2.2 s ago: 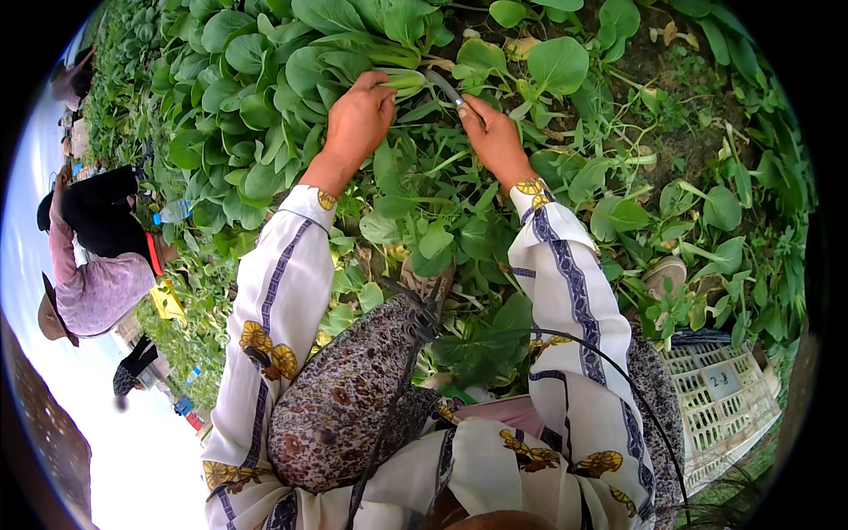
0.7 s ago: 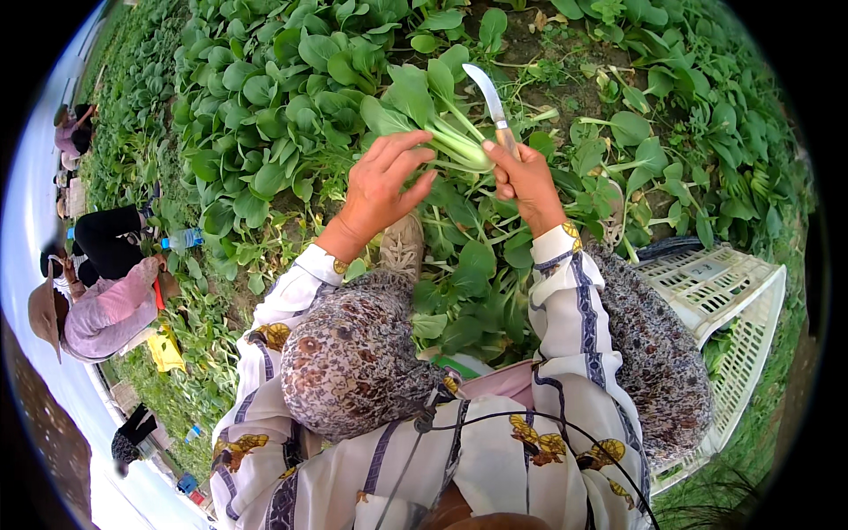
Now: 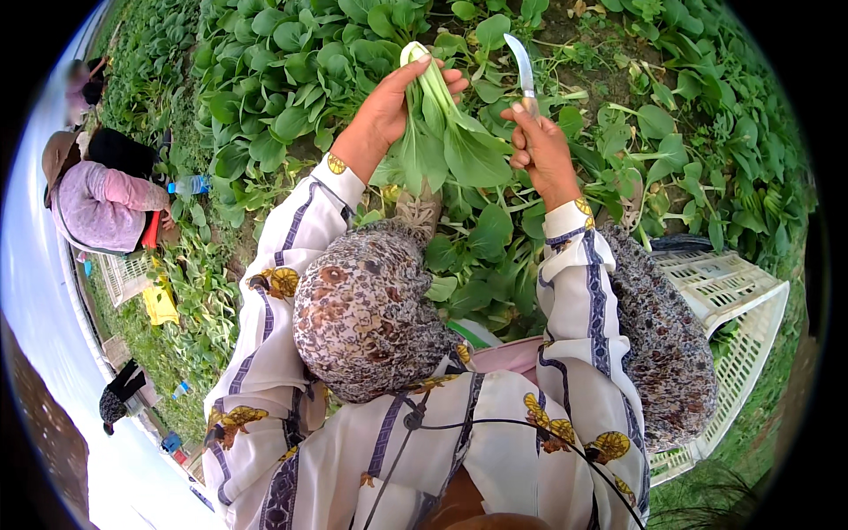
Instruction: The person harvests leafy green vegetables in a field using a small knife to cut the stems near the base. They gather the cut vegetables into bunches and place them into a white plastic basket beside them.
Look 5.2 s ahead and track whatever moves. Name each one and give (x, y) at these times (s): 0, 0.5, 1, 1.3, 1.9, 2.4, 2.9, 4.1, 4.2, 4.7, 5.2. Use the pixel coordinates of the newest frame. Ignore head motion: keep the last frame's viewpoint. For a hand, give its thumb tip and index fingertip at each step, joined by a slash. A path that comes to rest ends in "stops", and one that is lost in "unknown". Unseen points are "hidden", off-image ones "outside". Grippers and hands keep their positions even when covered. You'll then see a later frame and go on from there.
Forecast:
curved knife with wooden handle: (527, 85) (530, 93) (478, 79) (514, 88) (487, 124) (512, 110) (485, 135) (424, 71) (423, 73) (447, 66) (500, 76)
bunch of bok choy: (440, 119) (429, 116) (460, 165) (435, 136) (447, 169) (433, 135) (435, 130) (355, 74) (355, 77) (359, 87) (396, 128)
left hand: (425, 59)/(443, 65) (403, 65)/(419, 70) (475, 120)/(483, 124) (467, 134)/(461, 123) (477, 164)/(483, 168) (458, 144)/(453, 141) (461, 142)/(453, 141) (381, 76)/(378, 62) (380, 78)/(377, 64) (392, 87)/(395, 64) (439, 131)/(441, 88)
right hand: (518, 107)/(507, 118) (518, 111)/(513, 119) (483, 112)/(482, 113) (513, 121)/(517, 116) (500, 156)/(500, 151) (509, 142)/(520, 135) (489, 158)/(493, 129) (426, 85)/(432, 77) (425, 87)/(429, 80) (446, 79)/(441, 81) (471, 112)/(475, 104)

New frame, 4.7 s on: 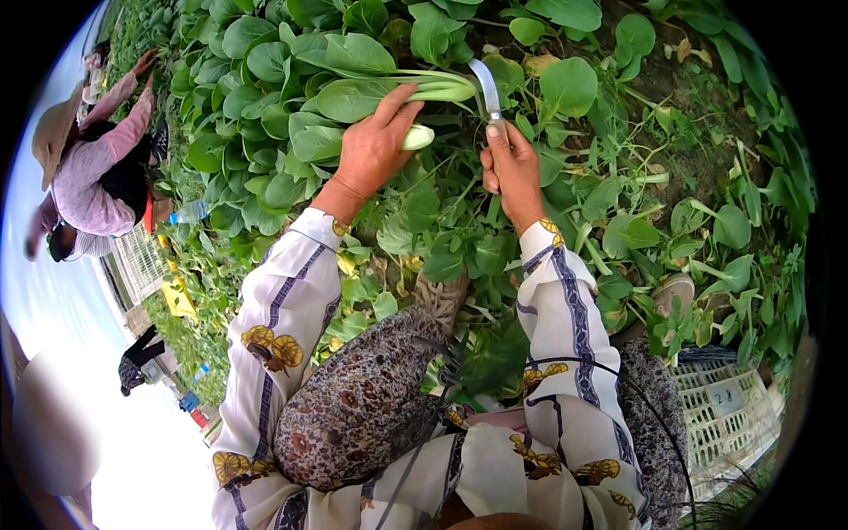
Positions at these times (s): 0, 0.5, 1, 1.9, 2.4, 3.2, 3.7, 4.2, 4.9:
curved knife with wooden handle: (493, 109) (573, 186) (478, 174) (452, 150) (446, 151) (459, 134) (551, 202) (588, 213) (666, 321)
bunch of bok choy: (368, 139) (410, 265) (380, 180) (349, 177) (350, 185) (363, 212) (376, 162) (403, 272) (411, 358)
left hand: (415, 136)/(420, 106) (469, 266)/(480, 217) (442, 203)/(447, 165) (385, 174)/(381, 147) (383, 187)/(377, 155) (403, 220)/(401, 185) (407, 169)/(404, 151) (440, 285)/(452, 254) (484, 393)/(505, 303)
right hand: (491, 132)/(484, 127) (519, 240)/(527, 218) (479, 191)/(482, 175) (455, 163)/(460, 145) (448, 165)/(450, 148) (513, 160)/(454, 134) (553, 235)/(527, 214) (529, 253)/(537, 247) (585, 359)/(606, 313)

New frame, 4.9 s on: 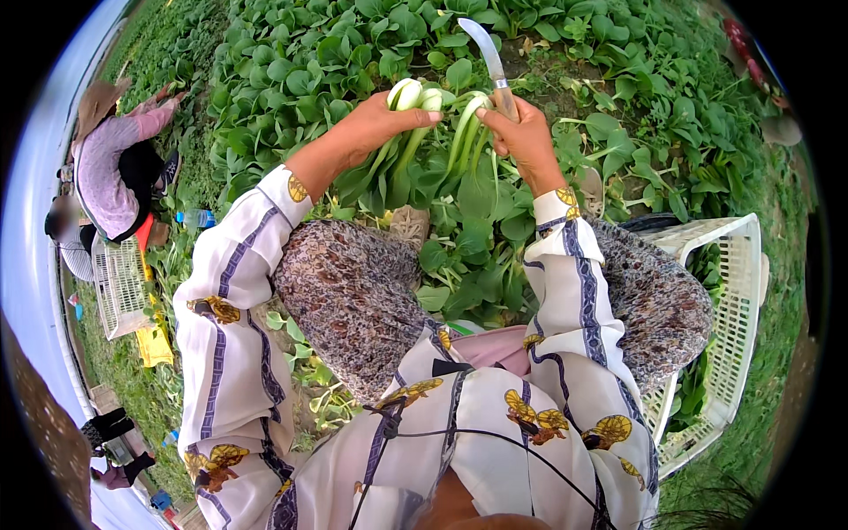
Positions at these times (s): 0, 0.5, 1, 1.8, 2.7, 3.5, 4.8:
curved knife with wooden handle: (498, 77) (486, 106) (425, 124) (377, 155) (403, 147) (386, 151) (402, 124)
bunch of bok choy: (395, 139) (396, 176) (378, 184) (321, 181) (357, 198) (359, 210) (350, 188)
left hand: (433, 114)/(433, 101) (414, 152)/(413, 142) (397, 161)/(407, 155) (344, 174)/(336, 144) (376, 198)/(363, 168) (379, 196)/(375, 185) (367, 172)/(362, 156)
right hand: (480, 111)/(485, 105) (452, 131)/(454, 136) (411, 151)/(407, 152) (378, 171)/(383, 157) (394, 168)/(393, 168) (383, 166)/(388, 170) (394, 141)/(392, 145)

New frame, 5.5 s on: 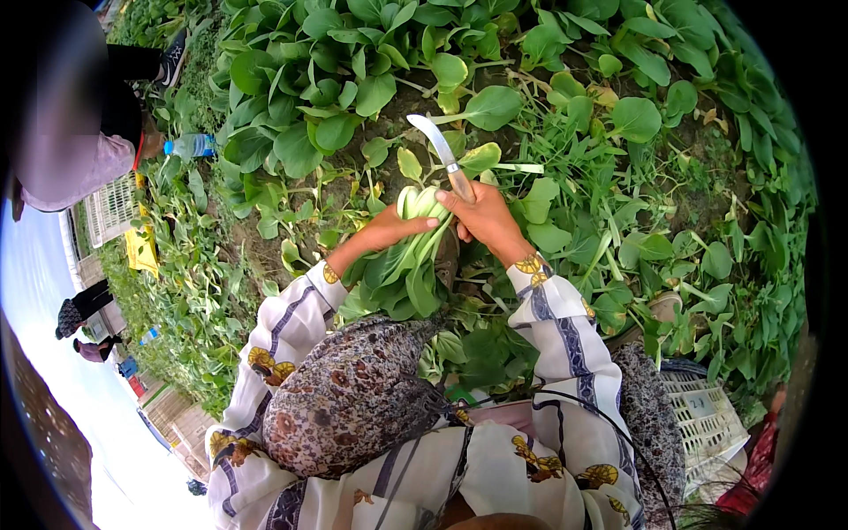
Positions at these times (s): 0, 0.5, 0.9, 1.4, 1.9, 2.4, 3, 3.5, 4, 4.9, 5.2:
curved knife with wooden handle: (448, 160) (503, 120) (506, 102) (508, 83) (488, 73) (502, 70) (533, 120) (519, 90) (507, 70) (484, 51) (477, 60)
bunch of bok choy: (411, 241) (424, 167) (482, 97) (424, 81) (429, 87) (428, 93) (453, 209) (431, 171) (448, 49) (423, 61) (426, 65)
left hand: (433, 220)/(436, 203) (450, 171)/(461, 126) (511, 103)/(504, 49) (456, 75)/(426, 23) (460, 82)/(439, 32) (453, 96)/(443, 43) (469, 179)/(473, 172) (466, 158)/(467, 129) (483, 56)/(458, 0) (457, 49)/(431, 19) (459, 54)/(436, 29)
right hand: (442, 191)/(449, 200) (503, 141)/(502, 132) (487, 125)/(489, 115) (507, 97)/(504, 99) (488, 91)/(488, 88) (499, 84)/(498, 89) (522, 161)/(514, 164) (522, 116)/(516, 116) (504, 80)/(504, 78) (484, 64)/(478, 63) (474, 69)/(469, 67)

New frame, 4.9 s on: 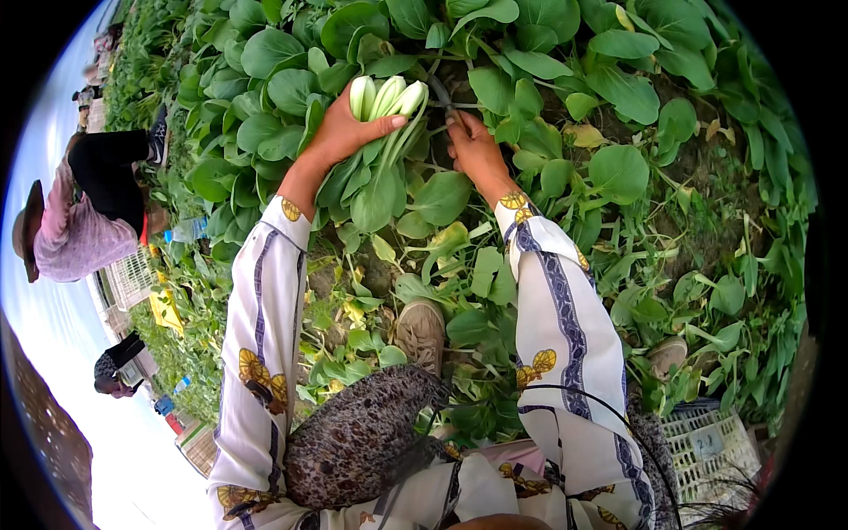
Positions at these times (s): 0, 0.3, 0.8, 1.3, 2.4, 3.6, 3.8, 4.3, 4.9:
curved knife with wooden handle: (445, 103) (439, 117) (475, 139) (494, 180) (677, 389) (567, 424) (639, 412) (605, 461) (632, 476)
bunch of bok choy: (375, 140) (378, 146) (407, 192) (410, 146) (454, 460) (450, 441) (454, 432) (468, 442) (470, 478)
left hand: (405, 122)/(378, 83) (408, 129)/(383, 96) (442, 187)/(416, 104) (444, 141)/(413, 95) (486, 479)/(541, 405) (501, 459)/(520, 397) (492, 455)/(507, 400) (507, 466)/(524, 409) (496, 504)/(537, 445)
right hand: (446, 121)/(443, 117) (435, 132)/(433, 125) (465, 157)/(459, 164) (482, 208)/(479, 210) (637, 401)/(629, 385) (536, 439)/(534, 419) (591, 429)/(596, 411) (558, 475)/(565, 444) (584, 488)/(588, 461)

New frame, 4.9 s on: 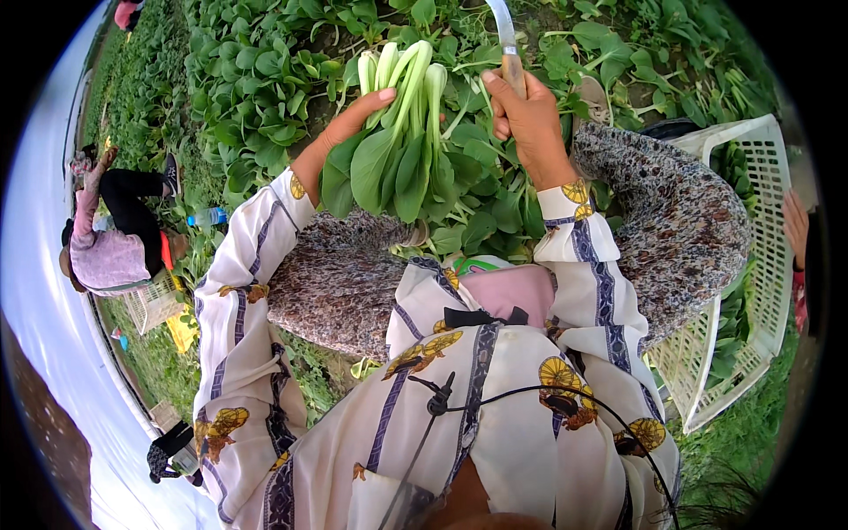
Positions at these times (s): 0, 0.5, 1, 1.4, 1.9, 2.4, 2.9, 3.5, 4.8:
curved knife with wooden handle: (509, 46) (457, 67) (447, 64) (463, 67) (524, 61) (488, 47) (470, 56) (537, 65) (501, 85)
bunch of bok choy: (395, 130) (401, 136) (393, 128) (408, 132) (394, 154) (421, 155) (440, 162) (434, 161) (463, 179)
left hand: (395, 91)/(429, 88) (395, 93)/(423, 99) (391, 85)/(419, 95) (399, 88)/(426, 104) (390, 115)/(432, 111) (422, 106)/(445, 106) (456, 119)/(457, 117) (378, 131)/(440, 83) (440, 145)/(467, 106)
right hand: (481, 75)/(483, 79) (448, 99)/(456, 93) (429, 102)/(429, 105) (441, 107)/(450, 118) (523, 87)/(531, 79) (460, 89)/(463, 78) (464, 100)/(461, 92) (512, 107)/(509, 107) (495, 132)/(492, 120)

